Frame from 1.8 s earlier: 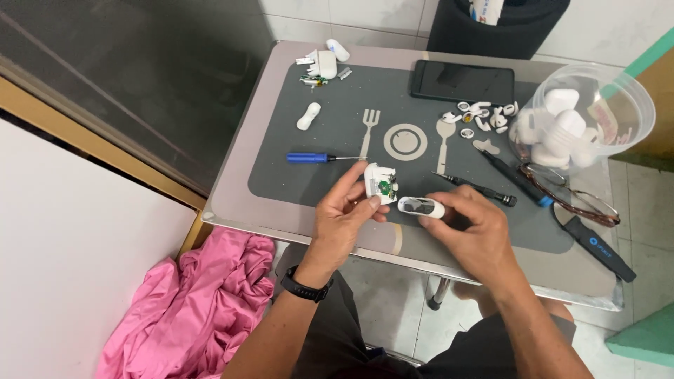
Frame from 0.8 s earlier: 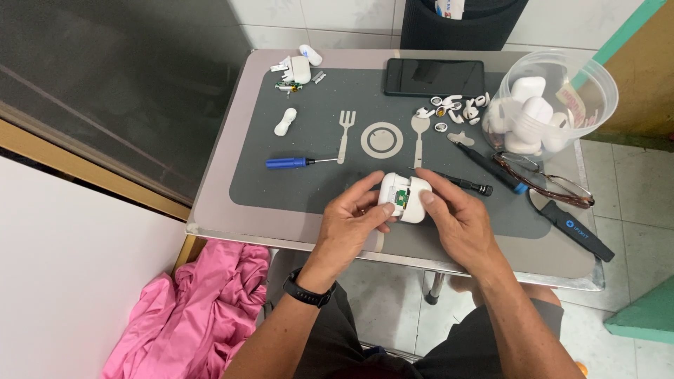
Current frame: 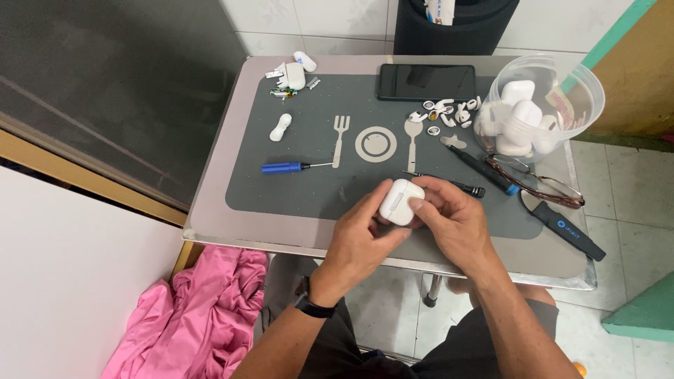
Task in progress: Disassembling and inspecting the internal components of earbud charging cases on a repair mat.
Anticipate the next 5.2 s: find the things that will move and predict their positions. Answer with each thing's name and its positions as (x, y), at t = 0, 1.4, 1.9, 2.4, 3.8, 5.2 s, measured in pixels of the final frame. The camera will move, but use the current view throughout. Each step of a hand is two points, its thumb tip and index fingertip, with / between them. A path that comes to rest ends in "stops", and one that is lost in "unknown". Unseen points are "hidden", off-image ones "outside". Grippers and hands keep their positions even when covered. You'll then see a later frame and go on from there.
white earbud case inner assembly with lid and green board: (394, 200) (390, 203) (393, 212) (401, 217) (375, 204) (489, 141)
white earbud case outer shell: (405, 204) (395, 212) (397, 224) (403, 228) (395, 209) (502, 141)
left hand: (406, 231)/(388, 179) (390, 235)/(392, 187) (391, 245)/(394, 201) (401, 247)/(401, 200) (365, 202)/(371, 182) (387, 219)/(395, 210)
right hand: (409, 202)/(410, 179) (400, 235)/(403, 186) (404, 240)/(401, 192) (402, 243)/(403, 208) (393, 211)/(386, 197) (493, 157)/(506, 135)

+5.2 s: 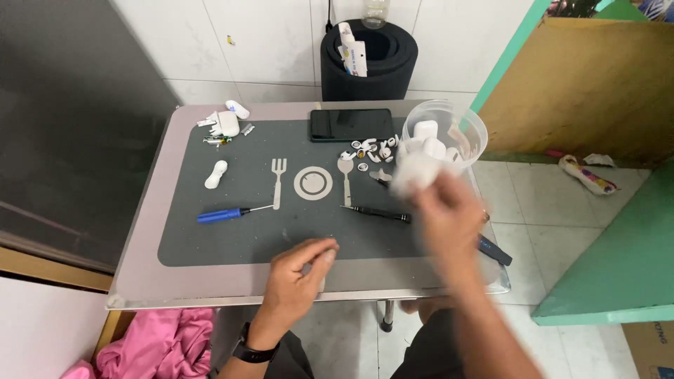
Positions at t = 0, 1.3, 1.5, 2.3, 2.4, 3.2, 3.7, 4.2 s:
white earbud case outer shell: (419, 174) (452, 142) stops
blue-handled screwdriver: (227, 214) (227, 214) (227, 214) (227, 214) (227, 214) (270, 275) (280, 265) (355, 228)
white earbud case outer shell: (229, 123) (229, 123) (229, 123) (243, 139) hidden hidden hidden hidden
white case lid with blue markings: (237, 108) (237, 108) (237, 108) (243, 125) (252, 139) (325, 178) (282, 193) (299, 216)
white peanut-shaped lid liner: (216, 174) (216, 174) (216, 174) (216, 174) (221, 201) (289, 231) (283, 248) (277, 264)
small metal hinge: (247, 130) (247, 130) (247, 130) hidden hidden (299, 159) stops
white inner case frame with green circuit board: (214, 128) (214, 128) hidden hidden hidden hidden hidden (236, 215)
left hand: (330, 254)/(337, 244) (223, 141)/(224, 137) (228, 120)/(207, 106) (257, 144)/(251, 130) (264, 151)/(260, 140) (331, 193)/(331, 186) (290, 213)/(286, 201) (299, 227)/(297, 218)

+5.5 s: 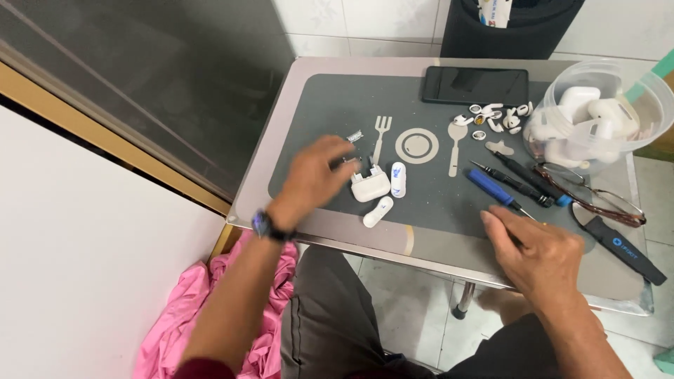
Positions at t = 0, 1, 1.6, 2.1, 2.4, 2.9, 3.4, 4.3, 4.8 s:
white case lid with blue markings: (398, 179) (398, 179) (398, 179) (398, 179) (398, 179) (398, 179) (483, 198) (496, 210) (495, 211)
white peanut-shaped lid liner: (378, 212) (379, 221) (463, 200) (450, 221) (443, 205) (448, 215) (453, 224) stops
small metal hinge: (355, 137) (355, 137) (361, 136) (337, 145) (322, 151) (299, 155) (298, 156) (453, 192) (474, 201)
left hand: (355, 163)/(353, 149) (363, 211)/(356, 209) (356, 142)/(363, 130) (349, 141)/(352, 137) (320, 155)/(321, 145) (299, 159)/(304, 149) (298, 155)/(301, 149) (450, 201)/(448, 186) (471, 203)/(469, 193)
right hand: (488, 212)/(491, 215) (385, 226)/(377, 215) (465, 204)/(457, 204) (458, 202)/(461, 191) (450, 200)/(452, 196) (401, 187)/(407, 159) (474, 209)/(476, 186) (499, 218)/(509, 196) (498, 220)/(503, 203)

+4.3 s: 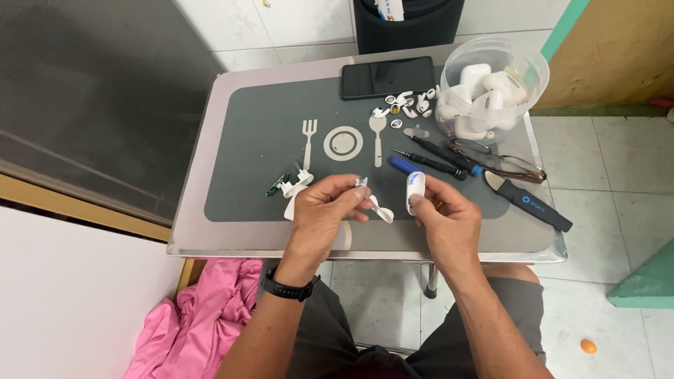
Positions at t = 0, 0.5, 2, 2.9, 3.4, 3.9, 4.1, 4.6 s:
white case lid with blue markings: (415, 192) (413, 192) (405, 189) (407, 197) (418, 189) (424, 191) (425, 190) (431, 190)
small metal hinge: (361, 183) (382, 187) (401, 194) (405, 194) (418, 198) (409, 186) (414, 185) (432, 187)
left hand: (363, 192)/(361, 178) (382, 190)/(381, 181) (400, 188)/(397, 176) (396, 201)/(399, 192) (403, 204)/(408, 202) (406, 189)/(404, 181) (407, 187)/(407, 182) (420, 188)/(423, 185)
right hand: (414, 198)/(419, 177) (413, 201)/(414, 184) (402, 205)/(411, 177) (411, 202)/(413, 178) (415, 198)/(412, 175) (411, 198)/(415, 177) (414, 195)/(417, 175) (435, 184)/(433, 161)

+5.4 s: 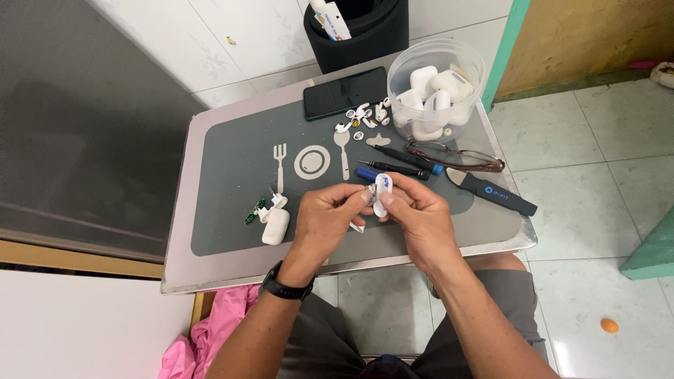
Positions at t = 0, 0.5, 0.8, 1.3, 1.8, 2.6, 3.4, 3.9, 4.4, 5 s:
left hand: (370, 193)/(373, 190) (369, 193)/(373, 188) (369, 192)/(374, 187) (367, 194)/(373, 191) (371, 198)/(372, 194) (365, 195)/(368, 199) (367, 193)/(369, 196) (358, 177)/(368, 194) (349, 186)/(364, 193) (369, 201)/(369, 194)
right hand: (383, 196)/(388, 173) (382, 201)/(388, 174) (380, 203)/(386, 175) (380, 204)/(387, 175) (376, 207)/(384, 176) (374, 212)/(378, 176) (376, 209)/(379, 176) (377, 207)/(380, 176) (384, 205)/(381, 177) (379, 214)/(383, 178)

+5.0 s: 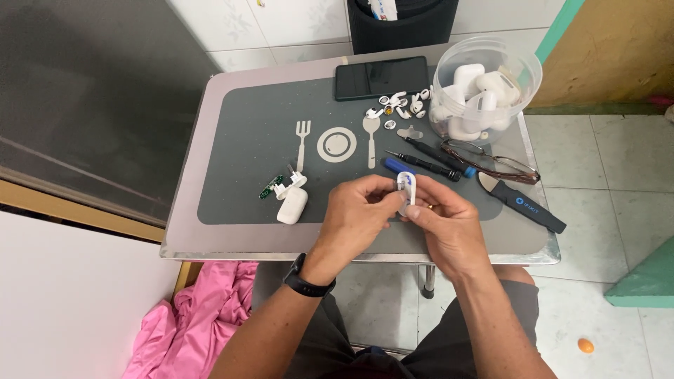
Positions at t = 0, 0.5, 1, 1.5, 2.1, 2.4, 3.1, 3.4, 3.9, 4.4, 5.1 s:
white case lid with blue markings: (406, 193) (408, 191) (407, 191) (409, 191) (420, 182) (420, 183) (425, 183) (423, 183) (424, 183) (419, 187) (416, 196)
white peanut-shaped lid liner: hidden hidden hidden hidden (378, 217) (373, 185) (426, 181) (424, 181) (424, 183) (421, 186) (418, 195)
small metal hinge: (401, 196) (401, 189) (401, 184) (399, 192) (409, 183) (408, 183) hidden hidden hidden (408, 184) (406, 201)
left hand: (406, 196)/(403, 189) (407, 195)/(404, 199) (399, 193)/(401, 200) (391, 180)/(398, 200) (370, 219)/(385, 205) (366, 191)/(369, 180) (418, 186)/(417, 178) (420, 189)/(419, 186) (416, 189)/(418, 184) (416, 196)/(406, 178) (419, 180)/(417, 172)
right hand: (408, 211)/(417, 175) (408, 208)/(416, 176) (405, 211)/(415, 179) (415, 204)/(417, 177) (428, 198)/(427, 173) (426, 199)/(427, 172) (419, 201)/(427, 167) (420, 200)/(425, 167) (426, 196)/(426, 166) (425, 199)/(424, 171) (414, 203)/(417, 175)

